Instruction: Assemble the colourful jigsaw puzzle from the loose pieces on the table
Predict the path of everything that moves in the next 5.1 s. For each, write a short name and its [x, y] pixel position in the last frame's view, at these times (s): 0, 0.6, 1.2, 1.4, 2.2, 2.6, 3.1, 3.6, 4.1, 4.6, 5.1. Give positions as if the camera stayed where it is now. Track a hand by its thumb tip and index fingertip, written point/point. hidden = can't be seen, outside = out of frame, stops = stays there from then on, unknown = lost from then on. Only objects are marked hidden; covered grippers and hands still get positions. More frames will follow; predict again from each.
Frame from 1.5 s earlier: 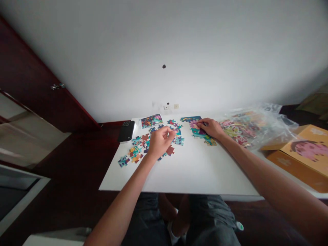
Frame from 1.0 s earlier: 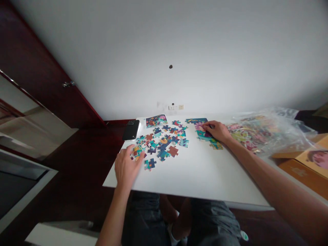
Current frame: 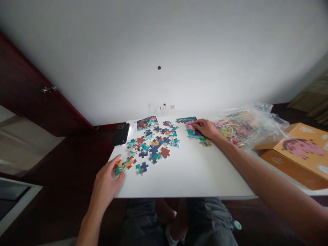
navy and teal puzzle piece with orange dot: [141, 168] [144, 167] [149, 168] stops
green and white puzzle piece: hidden hidden [133, 149] [132, 149] [183, 133] [190, 138] [193, 145] [196, 145] stops
left hand: [122, 170]/[121, 156] [146, 178]/[149, 171] [133, 154]/[130, 143] [134, 155]/[131, 143] [185, 134]/[186, 134] [190, 141]/[191, 135] [193, 147]/[197, 143] [198, 148]/[201, 145] [185, 135]/[188, 133] [198, 147]/[196, 149] [185, 136]/[187, 138]

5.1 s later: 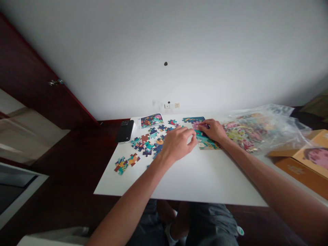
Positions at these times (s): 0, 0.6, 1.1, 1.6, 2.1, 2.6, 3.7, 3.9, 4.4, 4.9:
teal, white and purple puzzle piece: hidden hidden [179, 127] [181, 126] [195, 144] stops
left hand: [193, 137]/[195, 139] [145, 149]/[151, 144] [175, 133]/[173, 126] [182, 129]/[179, 125] [198, 150]/[200, 143] [200, 149]/[200, 145] [212, 158]/[214, 159] [213, 158]/[217, 159] [214, 163]/[217, 163] [219, 168]/[221, 167]

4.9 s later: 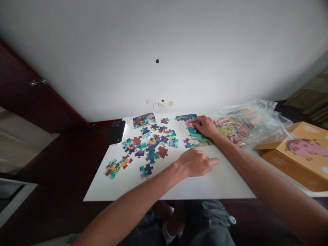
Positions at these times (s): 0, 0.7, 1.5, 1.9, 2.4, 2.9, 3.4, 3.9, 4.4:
light blue leaf-patterned puzzle piece: [174, 143] [179, 155] [150, 186] [126, 173] stops
left hand: [210, 164]/[212, 163] [186, 175]/[188, 162] [147, 195]/[154, 190] [136, 183]/[134, 173] [141, 175]/[143, 162] [127, 180]/[132, 172] [151, 190]/[157, 193] unknown

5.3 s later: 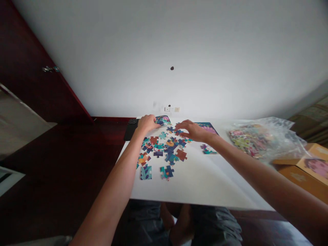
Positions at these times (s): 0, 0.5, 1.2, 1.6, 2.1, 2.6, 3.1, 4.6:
pale turquoise puzzle piece: [163, 136] [163, 134] [202, 135] [201, 137] [203, 141] stops
left hand: [160, 127]/[156, 122] [161, 124]/[156, 119] [169, 138]/[165, 133] [170, 140]/[165, 134] [170, 139]/[165, 134] [168, 139]/[164, 133] [159, 136]/[155, 125] [204, 144]/[202, 136]
right hand: [180, 134]/[175, 131] [168, 138]/[160, 133] [206, 135]/[208, 138] [207, 139]/[203, 136] [208, 140]/[207, 139] [206, 140]/[207, 140] stops

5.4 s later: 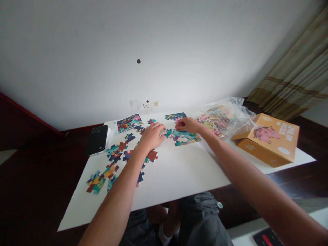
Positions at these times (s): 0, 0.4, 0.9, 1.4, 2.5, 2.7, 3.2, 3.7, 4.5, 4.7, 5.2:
left hand: [163, 134]/[166, 131] [168, 136]/[170, 134] [170, 137]/[170, 134] [169, 135]/[171, 134] [158, 184]/[163, 183] [104, 193]/[104, 187] [93, 188]/[85, 180] [122, 167]/[123, 161] [153, 132]/[158, 128] [154, 134]/[158, 132] [154, 141]/[156, 136]
right hand: [178, 129]/[177, 130] [178, 129]/[177, 130] [178, 129]/[177, 130] [178, 129]/[177, 130] [179, 118]/[181, 120] stops

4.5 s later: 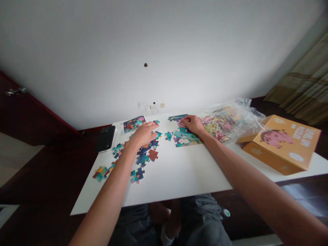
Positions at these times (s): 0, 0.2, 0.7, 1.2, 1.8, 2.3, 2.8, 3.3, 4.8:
teal and magenta puzzle piece: [157, 135] [157, 135] [156, 137] [157, 129] [170, 142] [169, 142] [167, 142] [167, 143] [171, 143]
left hand: [155, 133]/[160, 129] [157, 135]/[160, 133] [156, 141]/[158, 137] [158, 128]/[158, 123] [169, 140]/[171, 136] [172, 149]/[171, 141] [168, 144]/[169, 138] [166, 148]/[165, 141] [173, 145]/[175, 141]

